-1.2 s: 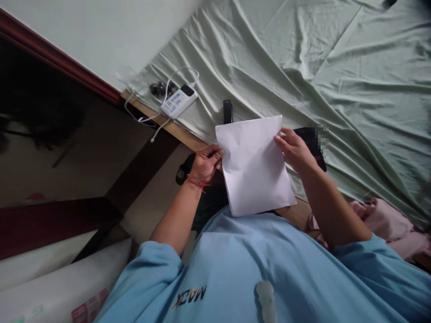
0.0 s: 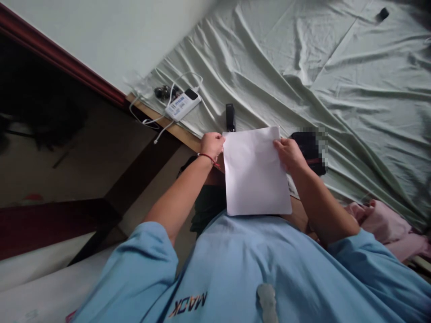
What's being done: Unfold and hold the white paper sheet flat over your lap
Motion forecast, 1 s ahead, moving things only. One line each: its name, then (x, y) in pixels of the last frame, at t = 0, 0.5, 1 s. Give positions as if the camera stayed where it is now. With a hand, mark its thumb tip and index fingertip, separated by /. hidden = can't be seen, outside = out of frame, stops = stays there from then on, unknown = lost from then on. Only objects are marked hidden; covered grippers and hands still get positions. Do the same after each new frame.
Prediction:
left hand: (225, 138)/(226, 141) (227, 139)/(223, 136) (222, 131)/(225, 127)

